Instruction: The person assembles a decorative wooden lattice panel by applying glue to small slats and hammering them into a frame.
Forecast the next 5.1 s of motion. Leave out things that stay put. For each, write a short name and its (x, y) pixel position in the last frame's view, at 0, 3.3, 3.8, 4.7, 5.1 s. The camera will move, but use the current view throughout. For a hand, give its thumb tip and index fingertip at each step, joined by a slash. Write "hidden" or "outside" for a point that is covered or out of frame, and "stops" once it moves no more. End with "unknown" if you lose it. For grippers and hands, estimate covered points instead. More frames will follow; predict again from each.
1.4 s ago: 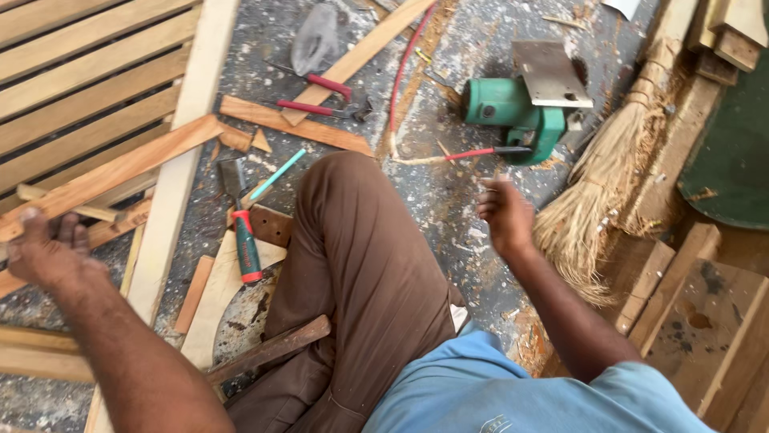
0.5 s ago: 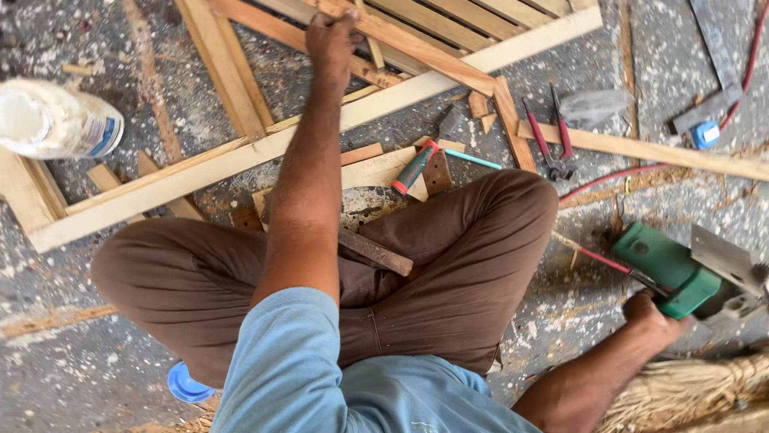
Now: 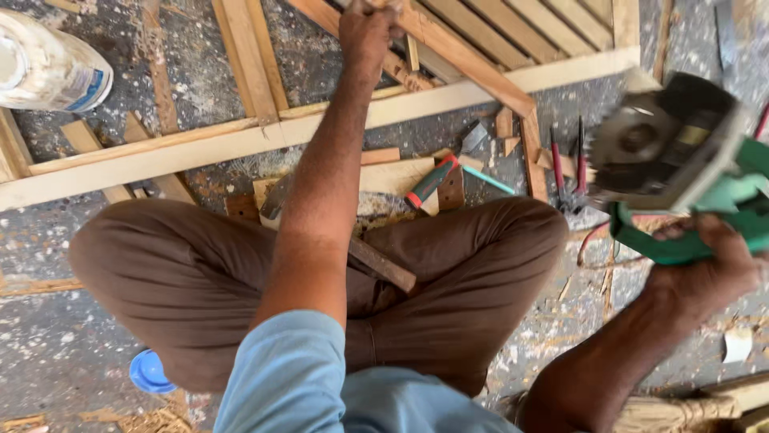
green electric circular saw: (685, 166) (484, 49) (480, 41) (466, 30) (467, 23)
reddish wooden slat: (439, 43) hidden hidden (424, 14) (419, 10)
right hand: (708, 228)/(737, 212) (506, 86)/(513, 54) (507, 83)/(514, 48) (500, 76)/(506, 41) (506, 73)/(513, 41)

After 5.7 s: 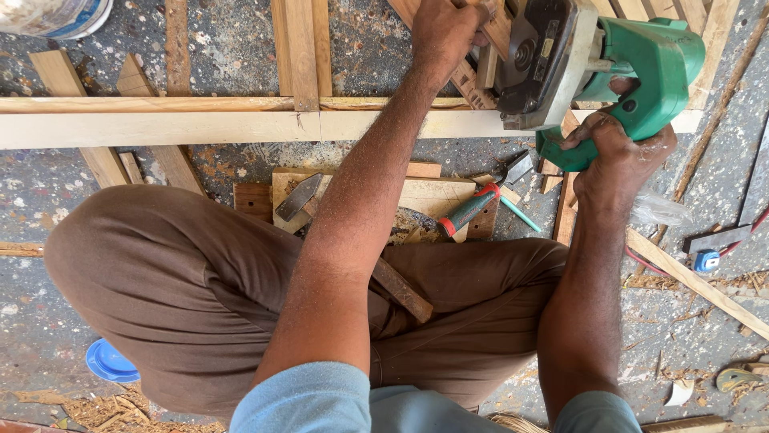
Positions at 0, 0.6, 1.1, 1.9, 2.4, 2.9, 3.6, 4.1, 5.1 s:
green electric circular saw: (601, 72) (718, 160) (669, 350) (633, 359) (627, 358) (628, 368) stops
reddish wooden slat: (496, 26) (499, 39) outside outside outside outside outside outside (413, 12)
reddish wooden offcut with angled end: hidden hidden hidden (572, 97) (572, 97) (572, 97) (609, 101) (634, 104) (724, 117)
short pale wooden spacer block: (487, 65) (487, 65) (487, 65) (487, 65) (487, 65) (487, 65) (546, 12) (574, 9) (622, 34)
left hand: (484, 14)/(471, 8) (483, 8)/(481, 2) (485, 5)/outside (445, 63)/(448, 11) (437, 47)/(434, 14) (441, 19)/(431, 0) outside (422, 5)/outside (391, 22)/outside
right hand: (603, 126)/(611, 88) (699, 214)/(716, 196) (649, 385)/(642, 381) (647, 409)/(648, 386) (602, 386)/(602, 364) (601, 196)/(614, 183) (558, 48)/(581, 13) (575, 57)/(581, 17) (459, 93)/(471, 60)

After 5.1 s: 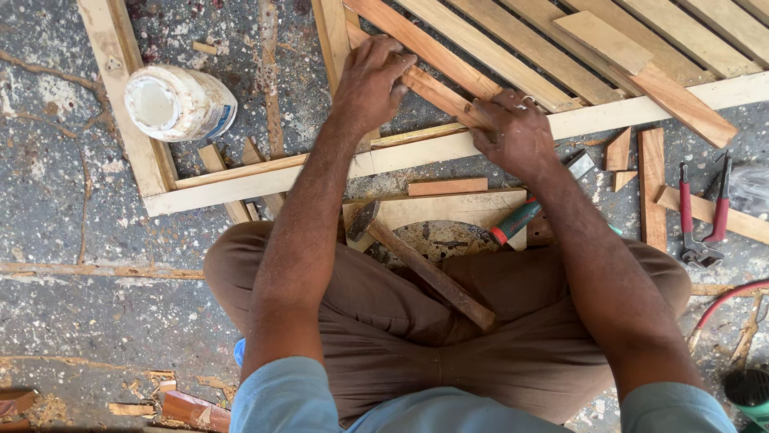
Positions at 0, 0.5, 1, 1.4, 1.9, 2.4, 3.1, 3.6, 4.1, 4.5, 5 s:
reddish wooden offcut with angled end: (682, 105) (682, 105) (682, 105) (682, 105) (682, 105) (682, 105) (682, 105) (682, 105) (677, 94) (673, 86) (673, 86)
short pale wooden spacer block: (603, 41) (603, 41) (603, 41) (603, 41) (603, 41) (603, 41) (603, 41) (596, 41) (556, 53) (521, 64) (521, 68)
left hand: (407, 95)/(415, 61) (433, 111)/(435, 75) (440, 112)/(437, 74) (447, 108)/(437, 74) (442, 107)/(443, 71) (434, 109)/(435, 77) (434, 108)/(432, 74) (434, 109)/(432, 74) (435, 107)/(434, 73) (426, 108)/(427, 71) (429, 102)/(434, 70)
right hand: (476, 133)/(481, 103) (477, 118)/(479, 95) (561, 79)/(560, 60) (639, 72)/(646, 57) (482, 172)/(471, 170) (544, 184)/(545, 167) (540, 189)/(554, 178) (606, 64)/(617, 29) unknown

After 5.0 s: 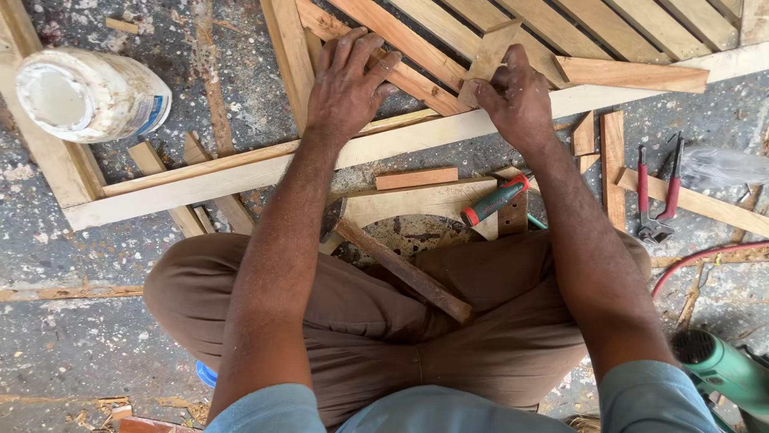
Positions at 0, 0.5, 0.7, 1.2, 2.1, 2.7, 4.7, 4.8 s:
reddish wooden slat: (384, 63) (379, 64) (383, 64) (379, 65) (371, 70) (340, 55) (383, 76) (378, 73)
short pale wooden spacer block: (489, 58) (482, 59) (480, 67) (488, 73) outside (296, 4) hidden (422, 3)
left hand: (391, 92)/(394, 57) (389, 93)/(390, 56) (392, 92)/(392, 55) (389, 92)/(390, 55) (383, 105)/(376, 58) (382, 101)/(383, 66) (384, 96)/(387, 56) (381, 95)/(386, 55)
right hand: (479, 82)/(499, 68) (473, 82)/(492, 64) (473, 85)/(492, 66) (473, 89)/(485, 69) outside outside unknown

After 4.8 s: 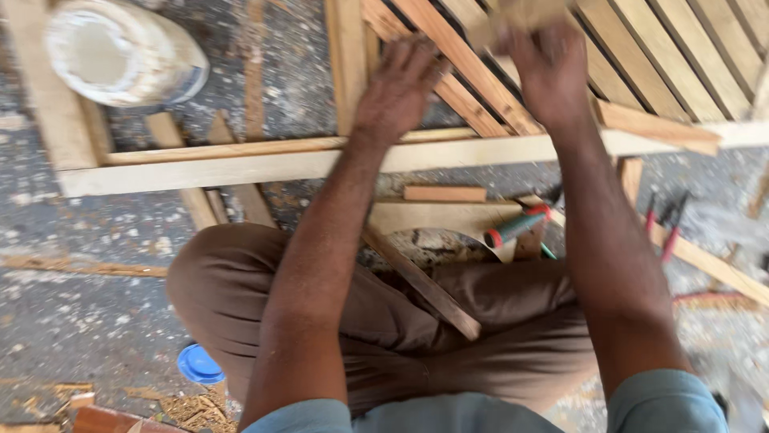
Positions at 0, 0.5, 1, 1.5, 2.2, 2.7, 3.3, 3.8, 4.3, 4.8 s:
short pale wooden spacer block: (517, 20) (532, 114) (523, 120) (535, 119) (547, 129) (546, 130) (554, 126) (537, 137) (605, 114) (602, 119)
left hand: (431, 97)/(449, 59) (434, 100)/(447, 62) (446, 112)/(446, 61) (459, 115)/(446, 64) (454, 119)/(447, 65) (448, 120)/(449, 71) stops
right hand: (506, 36)/(501, 34) (520, 128)/(528, 143) (510, 132)/(520, 130) (522, 134)/(528, 146) (527, 134)/(533, 121) (523, 136)/(529, 128) (529, 135)/(534, 130) (520, 144)/(530, 126) (562, 129)/(560, 128) (565, 125)/(563, 127)

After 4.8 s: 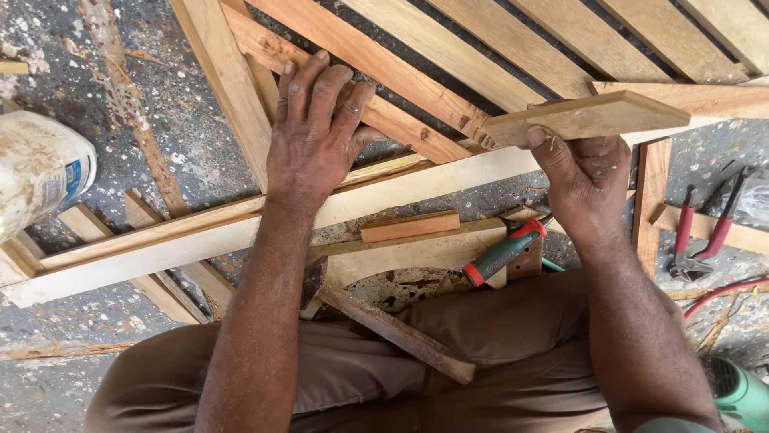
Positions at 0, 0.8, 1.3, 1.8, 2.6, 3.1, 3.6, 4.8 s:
reddish wooden slat: (348, 96) (345, 93) (347, 96) (344, 91) (340, 86) (331, 82) (359, 97) (357, 93)
short pale wooden spacer block: (586, 119) (487, 154) (484, 159) (481, 161) outside hidden hidden (486, 136)
left hand: (381, 141)/(371, 84) (382, 138)/(369, 84) (382, 138)/(362, 81) (388, 141)/(362, 78) (379, 138)/(353, 74) stops
right hand: (534, 134)/(535, 133) (469, 150)/(472, 132) (470, 155)/(473, 135) (466, 156)/(467, 130) outside outside (408, 47)/(413, 40) (465, 147)/(469, 134)

